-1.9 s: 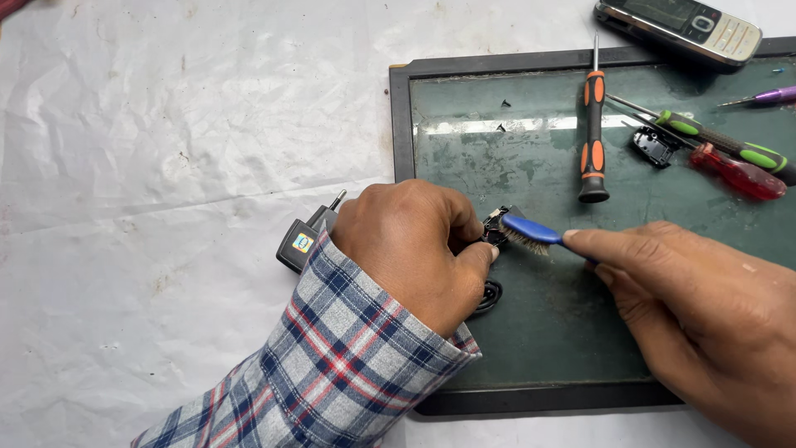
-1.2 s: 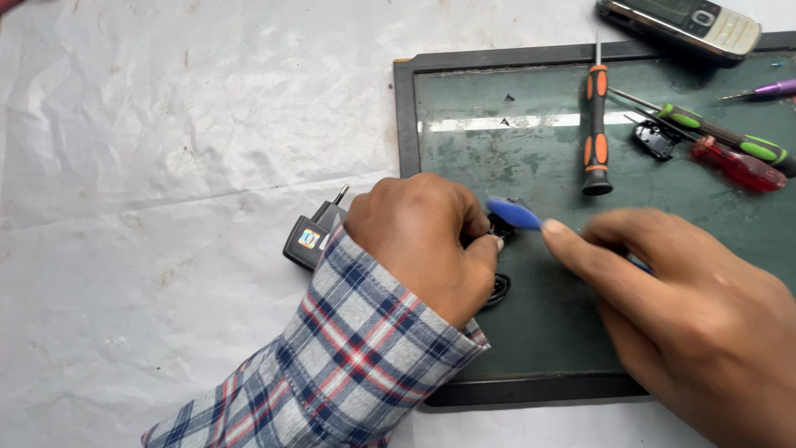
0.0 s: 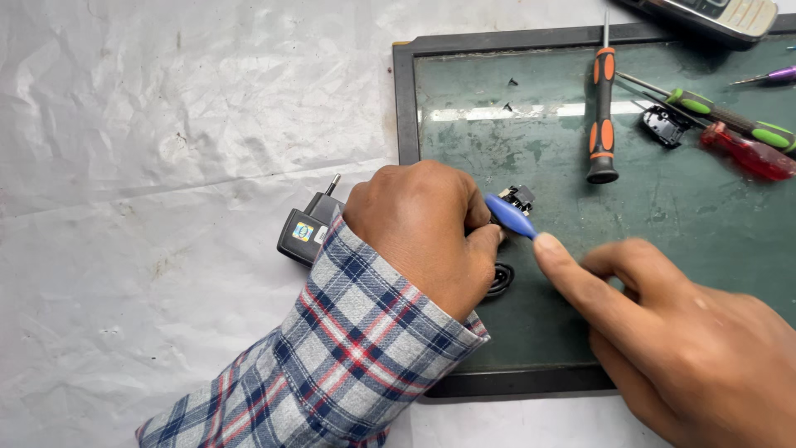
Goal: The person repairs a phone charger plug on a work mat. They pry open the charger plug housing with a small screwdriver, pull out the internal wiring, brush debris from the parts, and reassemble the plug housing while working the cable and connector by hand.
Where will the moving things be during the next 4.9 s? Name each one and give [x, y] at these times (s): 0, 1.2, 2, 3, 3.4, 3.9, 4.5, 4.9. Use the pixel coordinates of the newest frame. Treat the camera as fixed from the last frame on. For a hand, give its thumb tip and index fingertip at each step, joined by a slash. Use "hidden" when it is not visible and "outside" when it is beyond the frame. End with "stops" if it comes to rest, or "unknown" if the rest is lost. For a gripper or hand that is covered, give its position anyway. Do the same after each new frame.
blue toothbrush: [529, 231] [531, 233] [537, 231] [557, 223] [537, 249] [540, 240] [542, 238] [546, 245]
right hand: [606, 332]/[544, 249] [610, 324]/[558, 242] [609, 327]/[561, 249] [619, 311]/[580, 236] [606, 336]/[558, 261] [608, 329]/[564, 254] [606, 325]/[564, 249] [614, 334]/[568, 259]

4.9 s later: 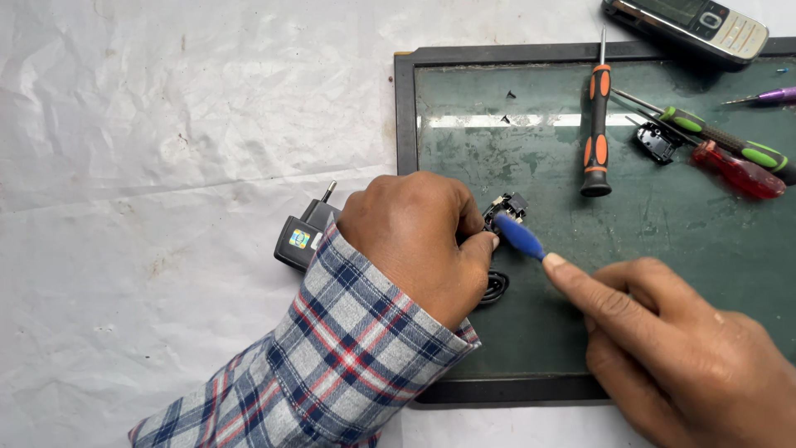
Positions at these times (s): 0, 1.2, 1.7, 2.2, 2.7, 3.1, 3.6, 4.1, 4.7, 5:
blue toothbrush: [540, 253] [553, 223] [538, 227] [527, 232] [534, 223] [540, 224] [515, 204] [545, 233] [533, 235] [540, 232]
black charger connector plug with cable: [506, 209] [501, 214] [498, 216] stops
right hand: [604, 342]/[561, 267] [606, 313]/[572, 238] [597, 315]/[560, 235] [582, 320]/[542, 242] [589, 304]/[553, 226] [606, 310]/[563, 232] [580, 288]/[531, 212] [617, 310]/[573, 240] [598, 313]/[556, 240] [607, 307]/[568, 234]

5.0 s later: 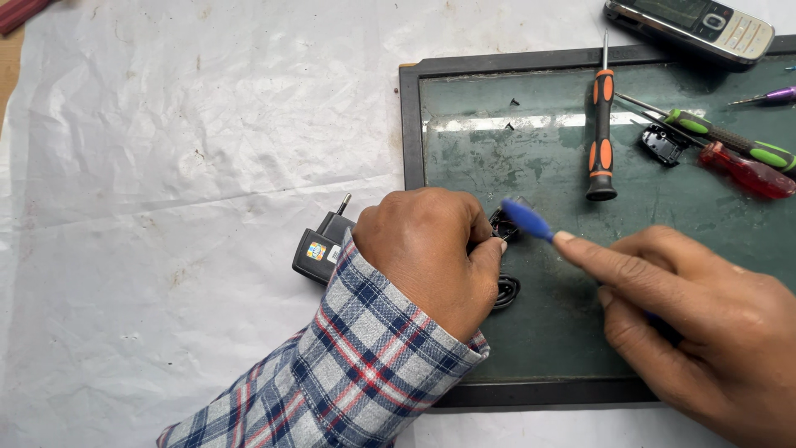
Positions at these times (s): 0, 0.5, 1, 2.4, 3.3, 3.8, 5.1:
blue toothbrush: [549, 235] [553, 230] [569, 226] [664, 224] [634, 260] [624, 281] [795, 81]
black charger connector plug with cable: [505, 224] [505, 221] [507, 220] [523, 219] [508, 199] [516, 205] [498, 200]
left hand: [495, 248]/[482, 253] [493, 247]/[477, 251] [492, 247]/[476, 252] [508, 251]/[507, 218] [483, 227]/[490, 187] [488, 240]/[497, 212] [481, 229]/[465, 187]
right hand: [619, 309]/[577, 236] [615, 307]/[574, 235] [612, 294]/[574, 221] [640, 255]/[620, 212] [631, 300]/[608, 234] [607, 306]/[585, 251] [774, 110]/[789, 74]

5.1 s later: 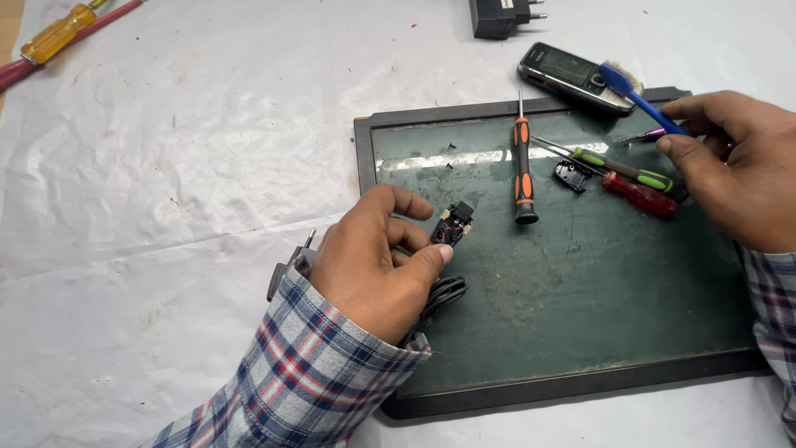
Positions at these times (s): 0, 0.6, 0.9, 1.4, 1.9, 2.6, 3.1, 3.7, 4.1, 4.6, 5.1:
black charger connector plug with cable: [451, 225] [457, 234] [463, 237] [466, 238] [469, 242] [477, 258] [477, 265] [477, 270] [493, 271] [509, 263] [510, 263]
small black plug housing cover: [572, 175] [572, 175] [570, 176] [563, 249] [566, 262] [506, 259] [502, 265] [500, 270] [500, 266] [511, 270] [510, 271]
left hand: [438, 252]/[423, 216] [442, 261]/[429, 229] [449, 263]/[444, 232] [449, 266]/[441, 234] [453, 267]/[443, 233] [458, 276]/[457, 247] [459, 281]/[459, 236] [451, 284]/[457, 235] [479, 283]/[459, 232] [488, 284]/[483, 257] [491, 282]/[486, 244]
right hand: [670, 140]/[677, 111] [637, 214]/[637, 178] [576, 208]/[590, 189] [586, 269]/[591, 258] [596, 263]/[578, 234] [535, 286]/[505, 239] [526, 284]/[494, 245] [529, 290]/[489, 249] [521, 297]/[490, 247] [536, 290]/[515, 257] [535, 287]/[518, 262]

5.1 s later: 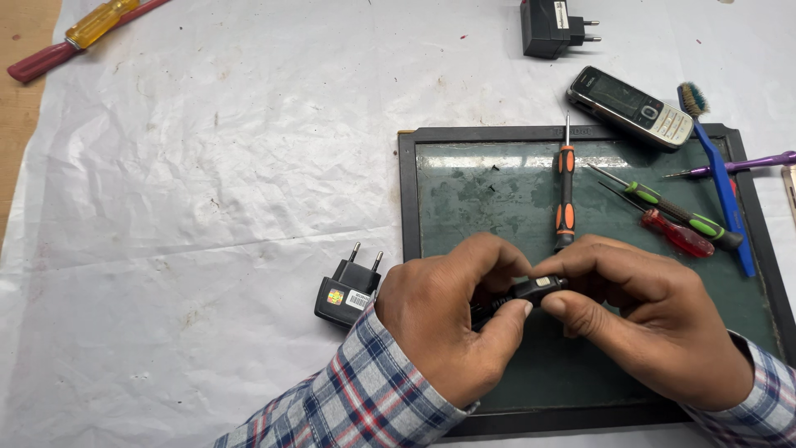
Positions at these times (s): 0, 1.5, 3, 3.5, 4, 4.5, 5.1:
black charger connector plug with cable: [537, 287] [511, 269] [502, 270] [494, 270] stops
small black plug housing cover: [537, 295] [517, 271] [507, 272] [499, 272] stops
red-handled small screwdriver: [665, 228] [665, 228] [665, 228] [665, 228] [665, 228] [655, 223] [587, 320]
left hand: [523, 309]/[520, 270] [493, 290]/[486, 255] [489, 293]/[487, 270] [483, 290]/[480, 274] stops
right hand: [558, 311]/[541, 282] [542, 270]/[536, 253] [536, 244]/[567, 192] [739, 178]/[745, 160] [660, 187]/[671, 171] [657, 229]/[673, 216] [596, 338]/[597, 313]

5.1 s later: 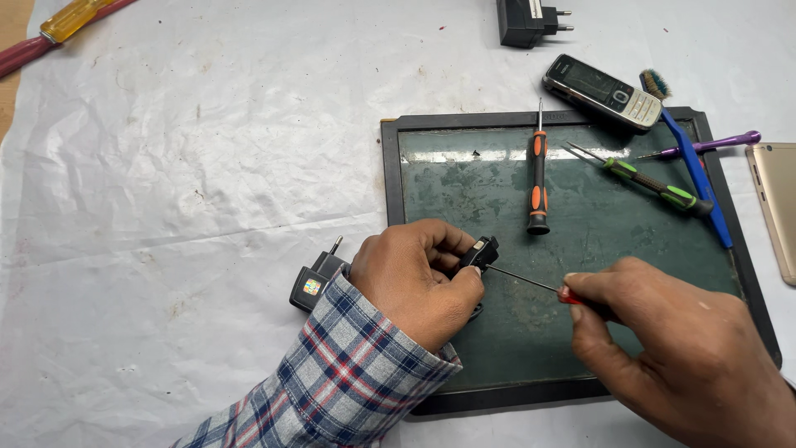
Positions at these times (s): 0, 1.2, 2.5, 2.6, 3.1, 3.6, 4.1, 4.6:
black charger connector plug with cable: [480, 254] [479, 252] [466, 248] stops
small black plug housing cover: [485, 258] [483, 257] [469, 253] stops
red-handled small screwdriver: [568, 295] [571, 302] [524, 283] [525, 285] [542, 302] [515, 279] [543, 294] [547, 298]
right hand: [580, 318]/[580, 294] [554, 324]/[572, 287] [534, 295]/[549, 297] [538, 294]/[546, 294] [528, 317]/[546, 290] [529, 294]/[546, 296] [527, 307]/[547, 293] [522, 313]/[545, 278]

